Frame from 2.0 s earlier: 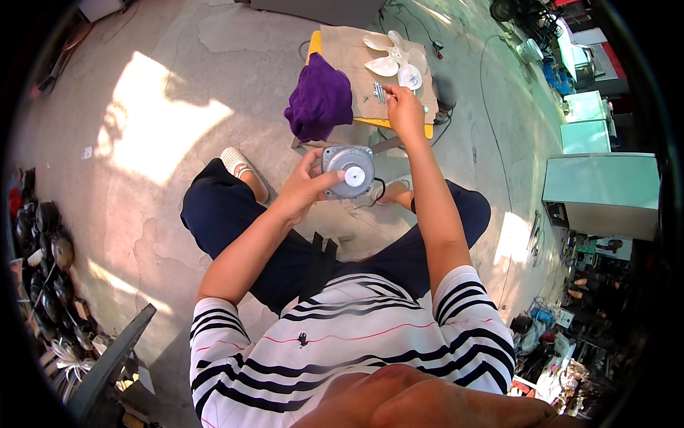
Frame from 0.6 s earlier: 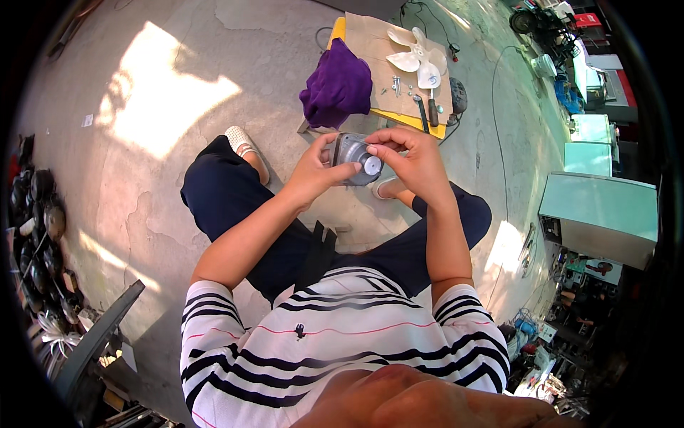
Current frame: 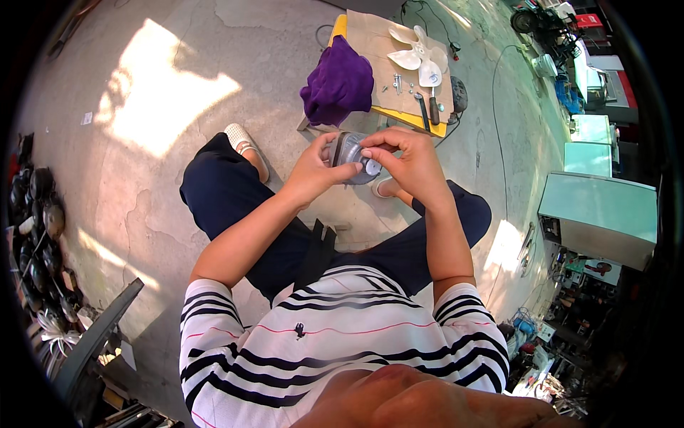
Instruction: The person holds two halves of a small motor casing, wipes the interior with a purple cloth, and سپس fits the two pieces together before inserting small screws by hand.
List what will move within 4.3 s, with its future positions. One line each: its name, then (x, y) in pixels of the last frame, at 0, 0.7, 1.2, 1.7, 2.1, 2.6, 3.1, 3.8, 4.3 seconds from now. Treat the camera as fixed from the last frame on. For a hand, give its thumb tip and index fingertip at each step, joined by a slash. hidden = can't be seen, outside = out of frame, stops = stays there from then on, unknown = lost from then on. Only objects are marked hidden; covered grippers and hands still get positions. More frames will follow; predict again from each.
small gray metal motor: (354, 158) (360, 165) (357, 153) (345, 138) stops
long silver screw: (400, 85) (400, 85) (399, 81) (385, 147) (375, 149) hidden hidden hidden hidden
long silver screw: (395, 81) (395, 81) (395, 81) (395, 81) (395, 81) (395, 81) (397, 83) (370, 144) (344, 153)
left hand: (359, 167)/(346, 137) (359, 169)/(350, 149) (350, 151)/(346, 144) (333, 131)/(341, 135) (334, 130)/(341, 135) (330, 127)/(336, 132) (337, 130)/(336, 134) stops
right hand: (369, 154)/(366, 144) (387, 105)/(387, 100) (400, 81)/(402, 72) (390, 145)/(391, 136) (380, 149)/(380, 141) (403, 135)/(397, 123) (396, 84)/(397, 75) (376, 148)/(379, 134) (345, 158)/(349, 149)

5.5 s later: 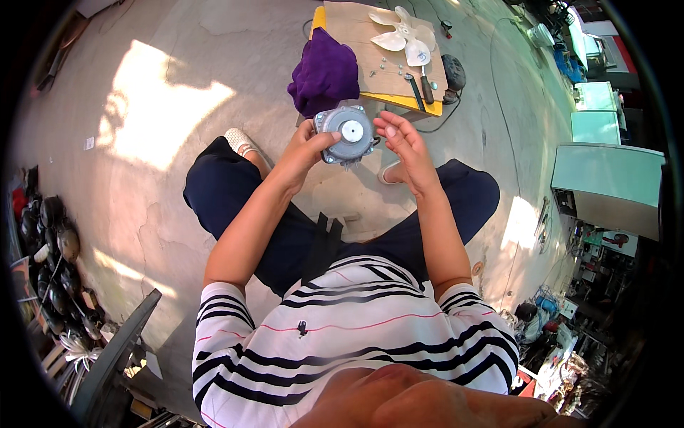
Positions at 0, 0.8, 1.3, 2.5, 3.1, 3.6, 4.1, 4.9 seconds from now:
small gray metal motor: (345, 135) (357, 160) (385, 130) (364, 121) (348, 98) (353, 79) (363, 70) (376, 68)
small silver nut: hidden (385, 60) (385, 60) (385, 60) (385, 60) (375, 66) (394, 56) (400, 55)
left hand: (336, 132)/(333, 123) (362, 139)/(352, 126) (402, 157)/(375, 106) (375, 142)/(366, 97) (355, 98)/(344, 68) (359, 75)/(347, 53) (364, 61)/(352, 44) (385, 70)/(369, 44)
right hand: (387, 129)/(380, 114) (376, 174)/(359, 158) (377, 147)/(380, 142) (353, 176)/(364, 140) (396, 107)/(388, 99) (374, 71)/(374, 68) (397, 61)/(390, 53) (401, 61)/(397, 54)

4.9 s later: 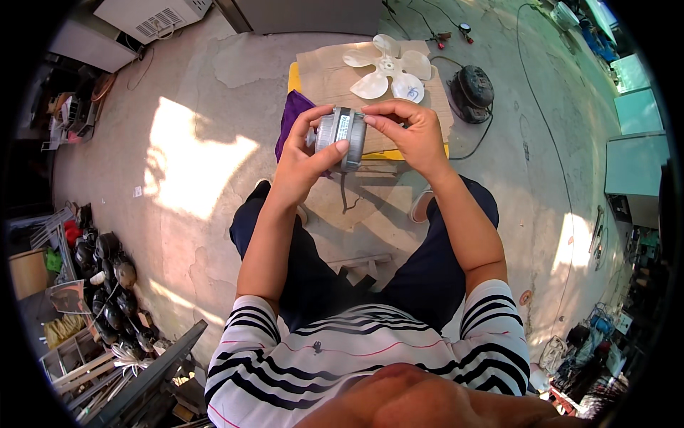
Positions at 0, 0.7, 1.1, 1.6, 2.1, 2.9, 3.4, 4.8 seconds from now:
small gray metal motor: (340, 139) (346, 142) (341, 138) (339, 138) (338, 139) (340, 139) (339, 139) (317, 141)
left hand: (345, 143)/(331, 107) (358, 155)/(340, 110) (354, 153)/(332, 107) (348, 154)/(328, 107) (351, 158)/(331, 108) (352, 158)/(330, 110) (351, 156)/(329, 108) (331, 177)/(302, 107)
right hand: (369, 120)/(365, 111) (375, 120)/(371, 113) (383, 114)/(371, 102) (392, 121)/(370, 102) (393, 124)/(373, 102) (392, 127)/(365, 107) (389, 126)/(364, 103) (371, 117)/(369, 116)

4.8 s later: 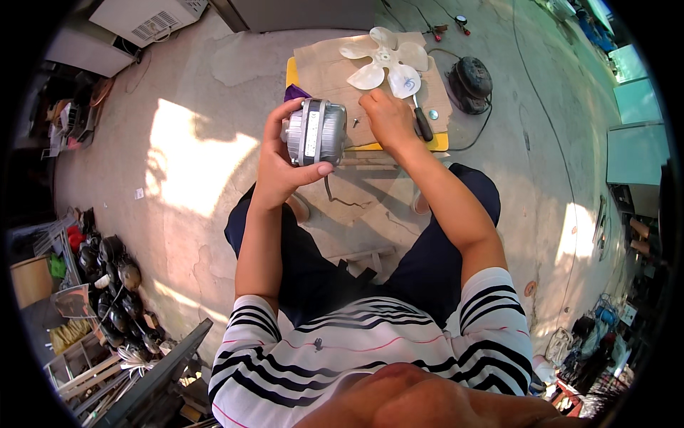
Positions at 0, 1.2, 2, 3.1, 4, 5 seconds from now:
small gray metal motor: (316, 133) (335, 148) (319, 135) (314, 127) stops
small silver nut: (361, 103) (361, 115) (358, 116) (351, 109) stops
left hand: (331, 167)/(301, 99) (365, 193)/(278, 115) (303, 159)/(301, 99) (283, 142)/(314, 101) stops
right hand: (370, 109)/(368, 108) (364, 120)/(355, 110) (364, 120)/(359, 111) (366, 127)/(360, 108) (383, 121)/(362, 107) (386, 119)/(364, 114)

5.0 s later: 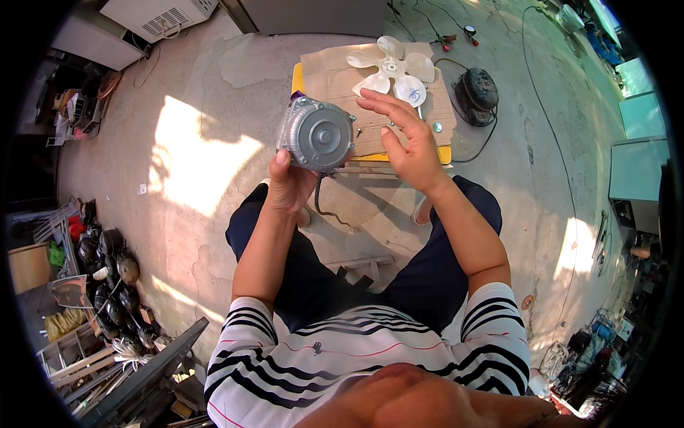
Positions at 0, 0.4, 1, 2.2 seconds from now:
left hand: (285, 149)/(322, 110) (284, 150)/(323, 111) (284, 149)/(321, 111) (330, 144)/(303, 106)
right hand: (388, 130)/(367, 125) (390, 128)/(370, 123) (384, 132)/(362, 122) (370, 115)/(371, 109)

